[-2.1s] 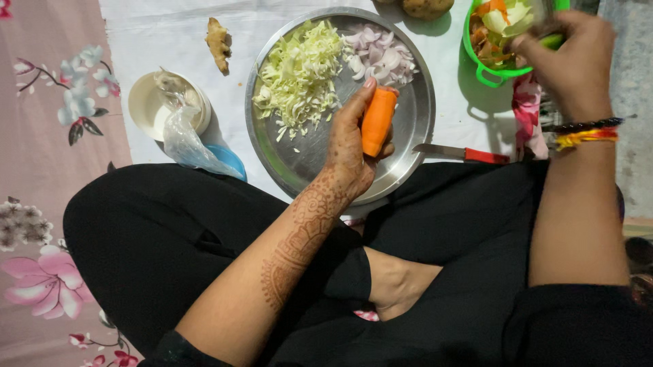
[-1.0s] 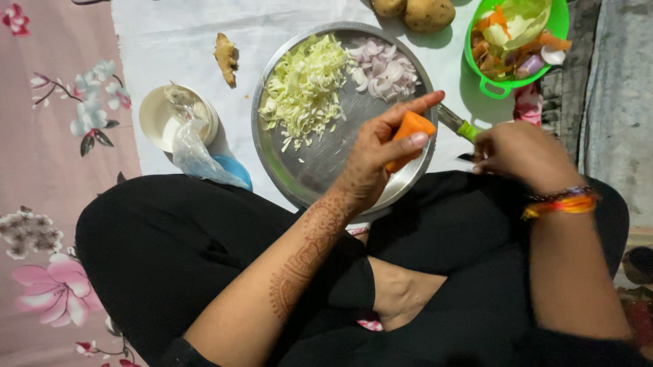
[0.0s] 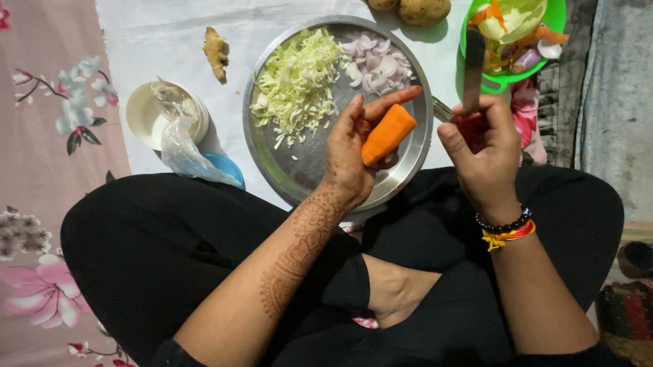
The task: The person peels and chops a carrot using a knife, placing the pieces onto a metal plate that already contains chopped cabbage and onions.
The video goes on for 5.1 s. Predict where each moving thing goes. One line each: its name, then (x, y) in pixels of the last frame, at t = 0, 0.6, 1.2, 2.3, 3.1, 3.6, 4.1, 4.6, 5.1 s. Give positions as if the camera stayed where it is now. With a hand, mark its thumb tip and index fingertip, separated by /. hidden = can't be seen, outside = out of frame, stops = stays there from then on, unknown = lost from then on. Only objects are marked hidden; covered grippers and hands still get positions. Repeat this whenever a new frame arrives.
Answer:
peeled carrot: (388, 135) (360, 117) (370, 121) (378, 123) (392, 129) (438, 140) (429, 144) (396, 141) (393, 151)
red-handled knife: (471, 94) (488, 97) (462, 101) (389, 127) (420, 124) (405, 132) (394, 138) (386, 142) (396, 175)
left hand: (356, 94)/(415, 93) (318, 84)/(371, 67) (355, 103)/(376, 85) (317, 95)/(387, 86) (385, 112)/(385, 105) (429, 149)/(437, 120) (417, 152)/(417, 128) (390, 145)/(391, 137) (394, 160)/(386, 145)
right hand: (443, 126)/(459, 113) (456, 119)/(474, 123) (445, 123)/(460, 120) (407, 142)/(408, 134) (395, 159)/(426, 134) (432, 160)/(441, 139) (417, 157)/(408, 143) (397, 150)/(392, 166) (397, 150)/(397, 178)

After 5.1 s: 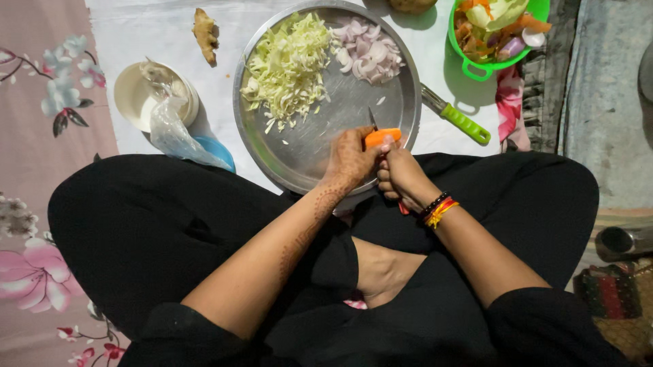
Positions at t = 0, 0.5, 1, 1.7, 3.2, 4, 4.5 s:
peeled carrot: (383, 138) (385, 134) (378, 130) (394, 118) (371, 111) (368, 121) (365, 121)
red-handled knife: (385, 153) (382, 145) (399, 149) (399, 98) (356, 121) (326, 4) outside
cut carrot chunk: hidden hidden hidden hidden (254, 24) (254, 24) outside
tapered carrot chunk: hidden hidden hidden hidden (370, 104) (345, 109) (332, 110)
left hand: (383, 146)/(376, 133) (369, 145)/(374, 124) (380, 139)/(377, 110) (405, 130)/(394, 111) (387, 114)/(378, 105) (372, 126)/(368, 111) (369, 122)/(367, 113)
right hand: (386, 137)/(386, 164) (388, 131)/(389, 160) (402, 120)/(399, 153) (377, 126)/(410, 115) (371, 138)/(384, 144) (296, 20)/outside outside

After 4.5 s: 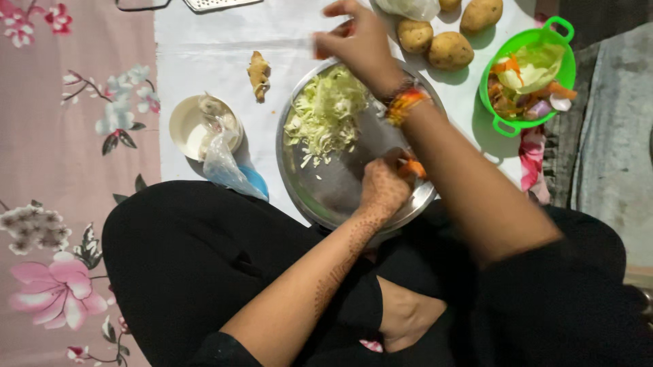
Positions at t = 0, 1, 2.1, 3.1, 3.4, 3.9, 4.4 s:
peeled carrot: (406, 166) (390, 152) (385, 151) (386, 152) (390, 154) (392, 156) (428, 169)
red-handled knife: (347, 29) (452, 176) (426, 186) (461, 149) (488, 113) (441, 54) (462, 153)
cut carrot chunk: (321, 51) (450, 194) (450, 194) (450, 194) (450, 194) (450, 194) hidden
tapered carrot chunk: (419, 171) (428, 213) stops
left hand: (410, 168)/(408, 158) (388, 155)/(391, 139) (384, 157)/(387, 140) (387, 156)/(391, 140) (390, 159)/(395, 143) (391, 162)/(397, 144) (427, 171)/(434, 158)
right hand: (323, 44)/(331, 20) (424, 184)/(425, 177) (407, 193)/(427, 167) (443, 161)/(475, 142) (473, 130)/(489, 116) (423, 88)/(442, 75) (445, 185)/(471, 174)

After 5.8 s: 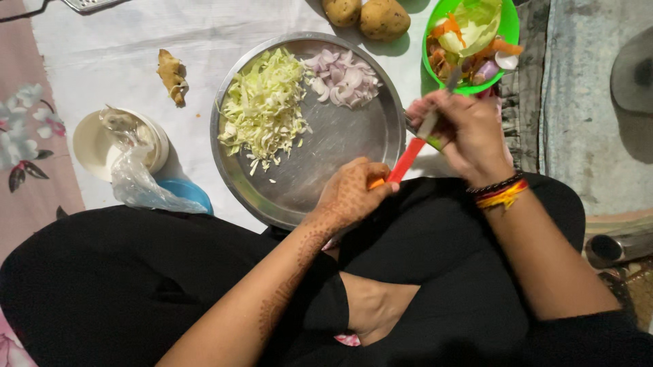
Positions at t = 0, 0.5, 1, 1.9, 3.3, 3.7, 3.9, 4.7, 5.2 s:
peeled carrot: (377, 183) (369, 174) (375, 178) hidden (389, 171) (389, 172) (390, 170) (385, 167) (383, 160)
red-handled knife: (423, 131) (397, 114) (407, 117) (401, 120) (400, 156) (398, 156) (394, 161) (392, 155) (385, 157)
left hand: (398, 188)/(390, 178) (392, 172)/(384, 168) (397, 177)/(390, 173) (362, 151)/(364, 142) (389, 170)/(392, 160) (387, 170)/(391, 161) (387, 169)/(393, 156) (384, 167)/(391, 159) (381, 167)/(389, 151)
right hand: (443, 94)/(430, 103) (502, 69)/(508, 42) (511, 66)/(533, 28) (392, 139)/(410, 136) (386, 195)/(408, 170) (386, 195)/(408, 169) (384, 191)/(403, 171) (380, 189)/(406, 172) (381, 169)/(380, 155)

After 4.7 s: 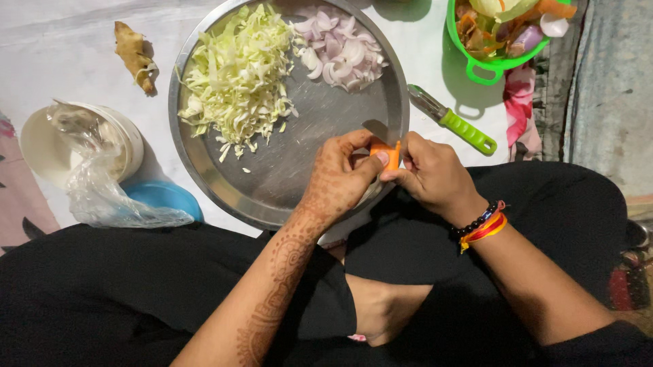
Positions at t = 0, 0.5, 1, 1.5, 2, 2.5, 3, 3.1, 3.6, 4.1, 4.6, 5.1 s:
peeled carrot: (385, 155) (382, 147) (376, 144) (377, 146) (387, 151) (386, 150) (389, 155) (390, 154) (385, 151) (372, 146) (374, 148) (376, 150)
red-handled knife: (392, 140) (385, 145) (396, 117) (402, 142) (396, 129) (401, 123) (395, 135) (392, 135) (384, 135) (353, 145) (388, 155) (372, 132)
left hand: (384, 156)/(392, 146) (379, 155)/(389, 136) (376, 149)/(380, 127) (379, 151)/(379, 134) (384, 149)/(390, 138) (387, 154)/(390, 139) (393, 158)/(385, 145) (393, 160)/(385, 150) (390, 155)/(389, 152) (377, 143)/(379, 144) (380, 146)/(378, 145) (384, 151)/(381, 145)
right hand: (379, 181)/(408, 159) (381, 160)/(379, 141) (406, 132)/(403, 153) (387, 164)/(412, 144) (376, 176)/(409, 149) (382, 171)/(415, 144) (387, 168)/(413, 147) (386, 169)/(411, 147) (376, 172)/(400, 154) (371, 163)/(375, 149) (368, 168)/(392, 153) (377, 159)/(392, 155)

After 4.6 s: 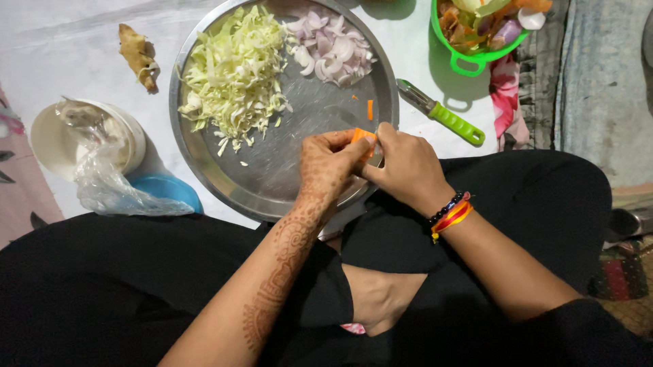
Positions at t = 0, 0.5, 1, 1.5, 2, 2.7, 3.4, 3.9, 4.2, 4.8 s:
peeled carrot: (363, 142) (365, 142) (362, 136) (352, 124) (347, 135) (317, 119) (329, 125) (349, 129) (367, 136) (368, 138)
red-handled knife: (377, 148) (361, 126) (340, 135) (343, 128) (399, 91) (355, 125) (361, 114) (375, 106) (370, 112) (360, 115)
left hand: (369, 139)/(367, 138) (372, 143)/(370, 138) (374, 141)/(362, 162) (367, 130)/(363, 135) (342, 137)/(344, 121) (315, 124)/(316, 104) (329, 128)/(330, 114) (347, 127)/(351, 117) (362, 130)/(368, 125) (363, 132)/(368, 128)
right hand: (358, 161)/(381, 146) (367, 152)/(381, 148) (369, 151)/(374, 155) (364, 149)/(372, 158) (387, 111)/(407, 132) (373, 142)/(351, 109) (380, 139)/(372, 79) (365, 142)/(380, 121) (357, 158)/(385, 136) (360, 144)/(378, 140)

